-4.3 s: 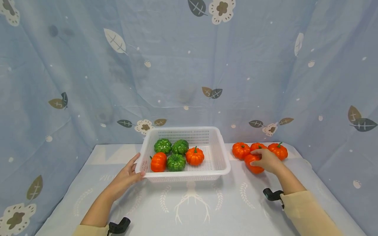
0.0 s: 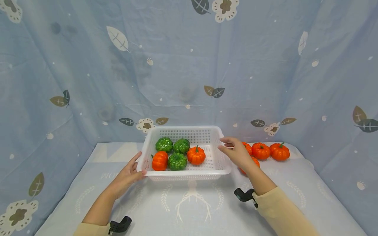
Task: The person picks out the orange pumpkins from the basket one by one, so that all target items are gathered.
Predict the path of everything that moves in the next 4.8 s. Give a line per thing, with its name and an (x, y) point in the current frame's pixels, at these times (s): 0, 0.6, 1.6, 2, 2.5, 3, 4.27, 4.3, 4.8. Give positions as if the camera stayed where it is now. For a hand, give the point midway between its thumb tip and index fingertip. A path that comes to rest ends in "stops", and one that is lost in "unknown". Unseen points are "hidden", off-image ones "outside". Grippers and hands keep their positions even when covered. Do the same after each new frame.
orange toy pumpkin: (196, 155) (196, 155) (196, 155) (197, 153) (203, 143) (218, 145) (270, 157) (270, 158) (271, 164)
right hand: (218, 144) (198, 146) (195, 154) (196, 151) (203, 142) (219, 143) (270, 155) (271, 155) (274, 161)

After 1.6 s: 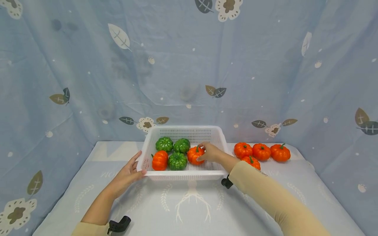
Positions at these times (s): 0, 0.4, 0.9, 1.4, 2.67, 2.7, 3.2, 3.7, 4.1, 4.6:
orange toy pumpkin: (197, 155) (197, 153) (204, 144) (219, 146) (271, 158) (271, 159) (272, 166) stops
right hand: (196, 154) (196, 151) (204, 142) (220, 144) (271, 156) (272, 156) (274, 162) stops

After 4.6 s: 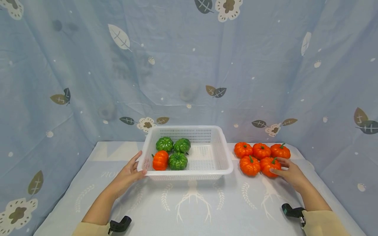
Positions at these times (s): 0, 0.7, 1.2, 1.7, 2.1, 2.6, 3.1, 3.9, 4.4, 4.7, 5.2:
orange toy pumpkin: (161, 161) (161, 161) (161, 161) (161, 161) (161, 161) (161, 161) (160, 161) (160, 161) (162, 153) (170, 147) (194, 141)
right hand: (273, 164) (268, 145) (235, 139) (200, 145) (177, 149) (160, 153) (155, 155) (155, 158) (159, 148) (168, 144) (195, 137)

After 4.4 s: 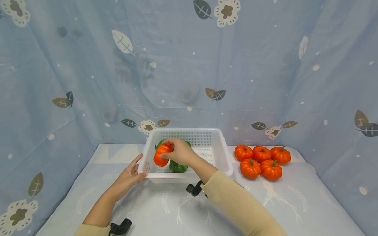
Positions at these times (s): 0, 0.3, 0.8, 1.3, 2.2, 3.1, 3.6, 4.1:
orange toy pumpkin: (162, 155) (170, 149) (193, 143) (223, 142) (275, 148) (295, 165) (293, 171) (292, 172)
right hand: (159, 150) (168, 146) (194, 139) (226, 138) (280, 144) (301, 163) (299, 169) (298, 171)

